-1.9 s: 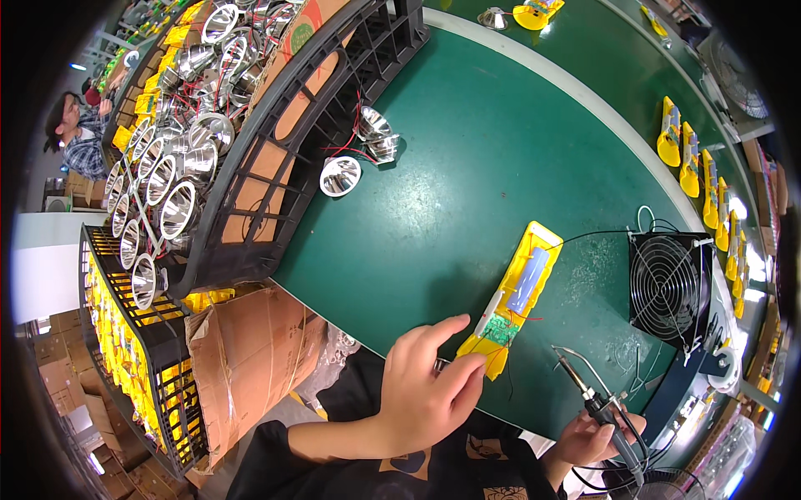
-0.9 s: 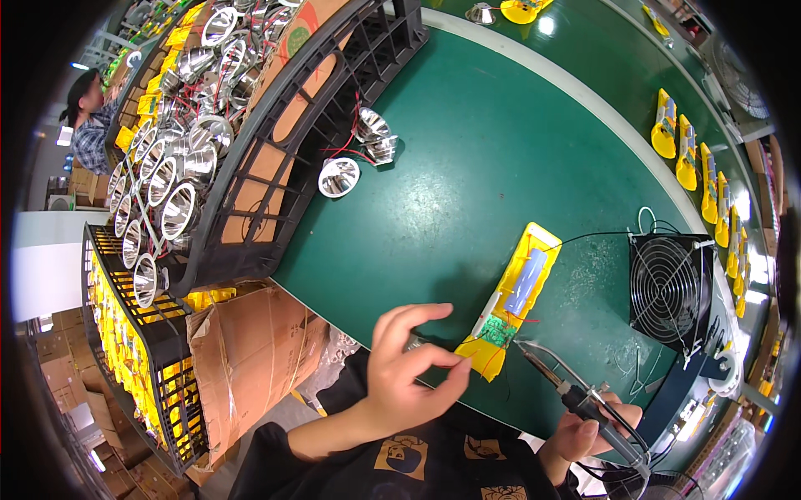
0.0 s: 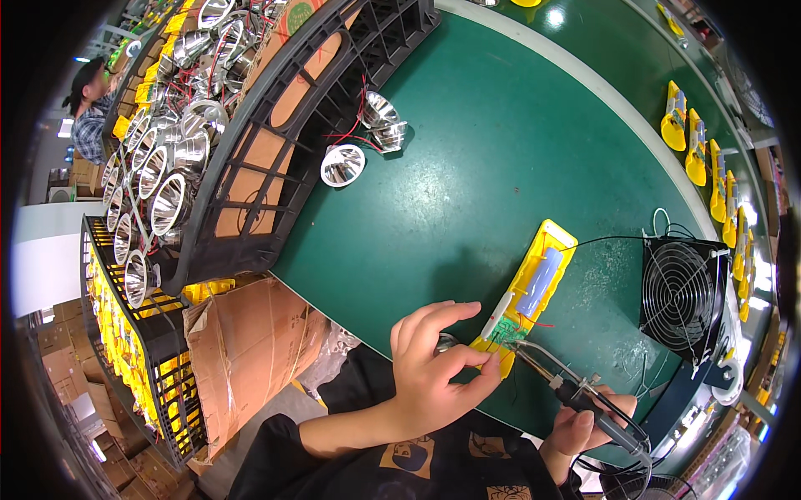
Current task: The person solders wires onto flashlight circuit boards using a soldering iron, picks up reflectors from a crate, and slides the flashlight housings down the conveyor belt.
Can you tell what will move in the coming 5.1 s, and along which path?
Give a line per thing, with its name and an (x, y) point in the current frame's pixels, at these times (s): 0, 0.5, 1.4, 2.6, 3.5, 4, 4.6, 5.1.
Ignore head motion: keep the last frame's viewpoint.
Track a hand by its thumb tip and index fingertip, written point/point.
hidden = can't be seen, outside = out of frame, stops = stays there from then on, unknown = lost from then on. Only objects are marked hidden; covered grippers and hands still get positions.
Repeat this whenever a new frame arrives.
soldering iron: (572, 392) (577, 399) (612, 426) hidden hidden (607, 432) (595, 423) (597, 423)
yellow flashlight housing: (527, 296) (527, 296) (572, 164) outside stops
yellow flashlight housing: (675, 116) (675, 116) (675, 116) (554, 312) (541, 323) stops
silver reflector with wires: (444, 344) (442, 345) hidden outside stops
silver reflector with wires: (378, 110) (378, 110) (378, 110) (378, 110) (401, 150) (415, 178) (445, 374) (445, 373)
left hand: (485, 357)/(477, 359) (484, 357)/(477, 360) (533, 228)/(513, 179) (497, 321)/(479, 320) (378, 80)/(379, 84) (394, 124)/(393, 127) (475, 357)/(467, 361) (491, 386)/(496, 378)
right hand: (586, 413)/(599, 405) (589, 420)/(602, 401) (621, 444)/(627, 429) unknown

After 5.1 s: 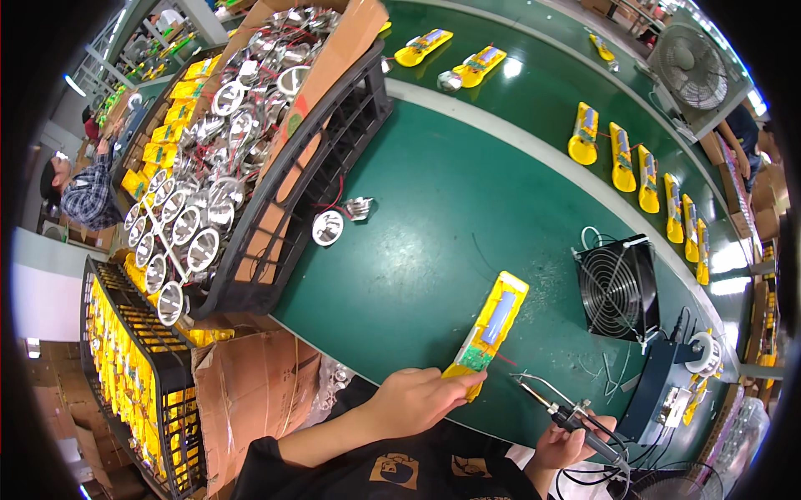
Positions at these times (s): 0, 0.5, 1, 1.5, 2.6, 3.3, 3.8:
soldering iron: (567, 419) (566, 422) (556, 413) (559, 403) (538, 395) (547, 401) (569, 412)
left hand: (458, 399)/(460, 390) (434, 390)/(430, 388) (444, 381)/(441, 382) (454, 379)/(450, 380) (454, 381)/(453, 380) (454, 383)/(453, 380) (445, 387)/(438, 368)
right hand: (582, 427)/(586, 424) (580, 432)/(587, 429) (572, 425)/(579, 418) (569, 416)/(581, 406) (550, 405)/(566, 395) (555, 409)/(573, 406) (580, 421)/(591, 415)

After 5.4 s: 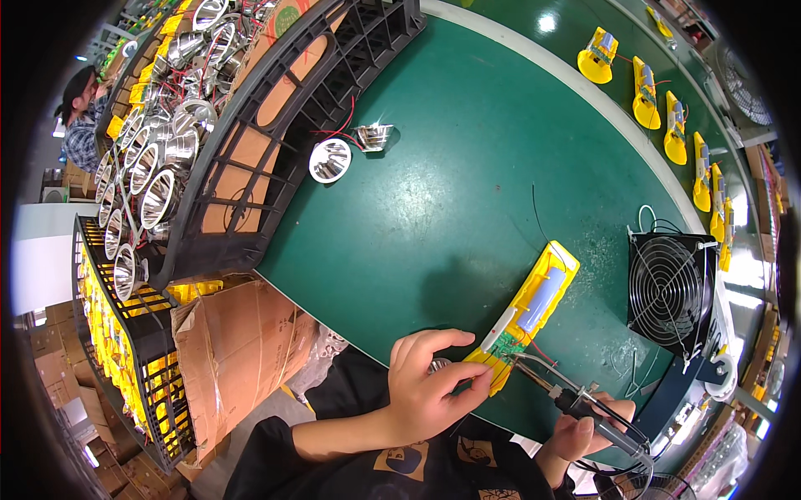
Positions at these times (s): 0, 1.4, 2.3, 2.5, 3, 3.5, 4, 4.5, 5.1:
soldering iron: (574, 403) (588, 413) (602, 398) (602, 397) (599, 426) (599, 437) (596, 416) (604, 422) (603, 431)
yellow flashlight housing: (526, 315) (526, 318) outside outside stops
yellow flashlight housing: (597, 56) (597, 56) (597, 56) (618, 36) (591, 44) (578, 201) (532, 316) stops
silver reflector with wires: (439, 366) (450, 385) (486, 6) outside stops
silver reflector with wires: (329, 160) (329, 160) (329, 160) (329, 160) (329, 160) (329, 160) (380, 213) (435, 272) hidden
left hand: (478, 373)/(478, 368) (480, 378)/(475, 355) (527, 19)/outside (568, 33)/(539, 33) (564, 51)/(552, 52) (535, 212)/(524, 204) (398, 148)/(374, 123) (430, 290)/(441, 264) (476, 289)/(464, 276)
right hand: (585, 420)/(601, 410) (603, 436)/(612, 419) (631, 446)/(626, 433) (624, 446)/(617, 431) (614, 477)/(614, 455) (611, 479)/(608, 462) (615, 435)/(613, 422) (617, 442)/(613, 427) (613, 450)/(607, 439)

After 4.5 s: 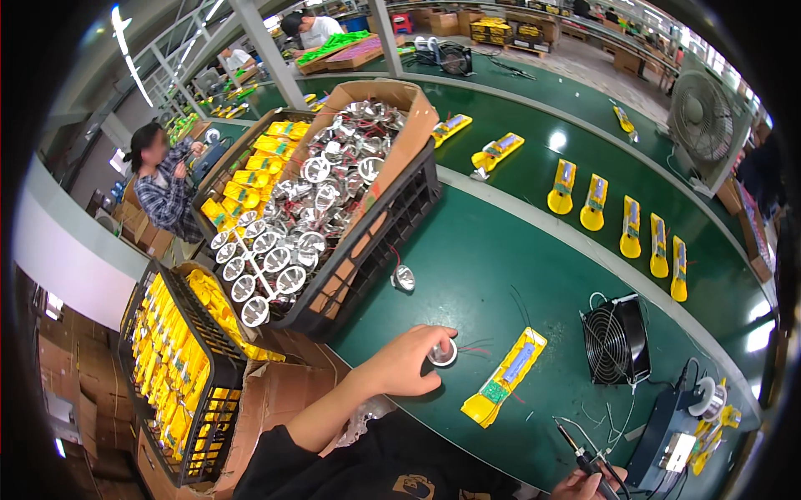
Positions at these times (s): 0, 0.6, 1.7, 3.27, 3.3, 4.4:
soldering iron: (586, 461) (586, 469) (546, 452) (577, 462) (579, 463) (573, 465)
silver reflector with wires: (442, 351) hidden (456, 425) (457, 423) (457, 423) hidden
left hand: (439, 365)/(446, 348) (469, 364)/(462, 358) (475, 416)/(471, 413) (478, 414)/(473, 410) (478, 413)/(473, 408) (473, 416)/(469, 414)
right hand: (598, 472)/(598, 467) (595, 479)/(594, 478) (550, 461)/(568, 462) (585, 467)/(591, 472) (588, 468)/(593, 475) (581, 472)/(590, 472)

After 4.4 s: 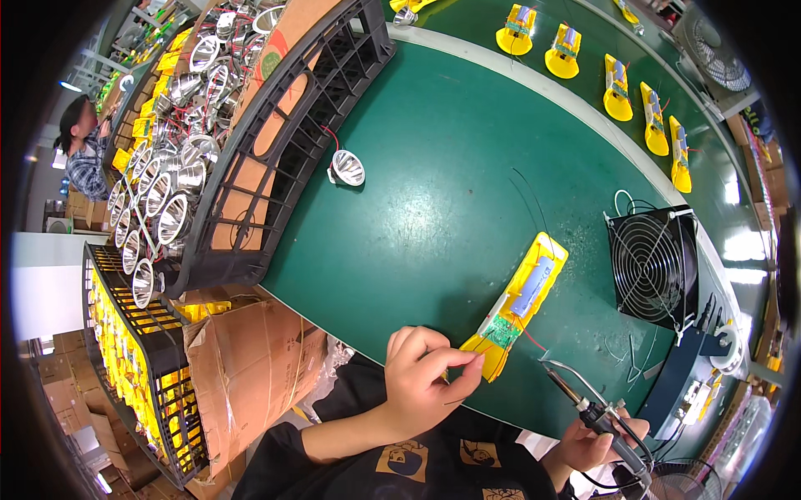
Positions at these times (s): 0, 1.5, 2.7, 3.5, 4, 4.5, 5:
soldering iron: (597, 419) (576, 393) (607, 401) (600, 364) (597, 386) (606, 391) (610, 403)
yellow flashlight housing: (516, 305) (516, 305) outside stops
yellow flashlight housing: (517, 30) (517, 30) (517, 30) (488, 12) (496, 70) (494, 227) (494, 227)
yellow flashlight housing: (563, 51) (563, 51) (563, 51) (520, 33) (529, 95) (536, 262) (536, 262)
silver reflector with wires: hidden hidden (379, 24) (401, 16) stops
silver reflector with wires: (347, 167) (347, 167) (347, 167) (347, 167) (347, 167) (347, 167) (363, 210)
left hand: (472, 357)/(467, 358) (482, 365)/(480, 364) (437, 27)/(414, 12) (527, 44)/(497, 22) (533, 115)/(495, 85) (460, 238)/(435, 219) (352, 145)/(337, 148)
right hand: (610, 434)/(615, 426) (591, 408)/(601, 397) (626, 415)/(609, 408) (629, 410)/(630, 395) (625, 415)/(624, 407) (626, 411)/(619, 404) (625, 422)/(620, 410)

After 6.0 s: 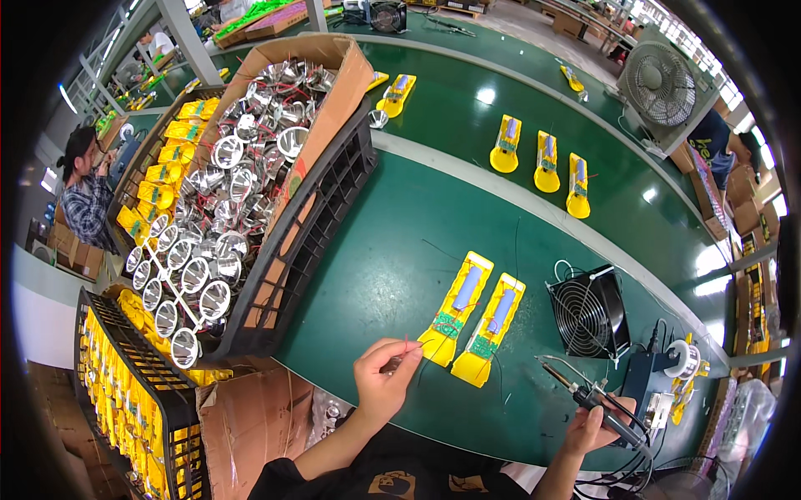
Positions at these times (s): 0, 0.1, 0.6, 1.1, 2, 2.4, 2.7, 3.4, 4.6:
soldering iron: (591, 400) (591, 402) (532, 382) (565, 394) (546, 390) stops
silver reflector with wires: (390, 365) (392, 367) (409, 365) (430, 380) (435, 377) stops
left hand: (415, 350)/(416, 347) (421, 353)/(418, 349) (433, 354)/(427, 351) (468, 383)/(468, 376) stops
right hand: (600, 408)/(608, 401) (601, 408)/(609, 403) (539, 392)/(559, 383) (578, 399)/(587, 401) (557, 392)/(569, 394) stops

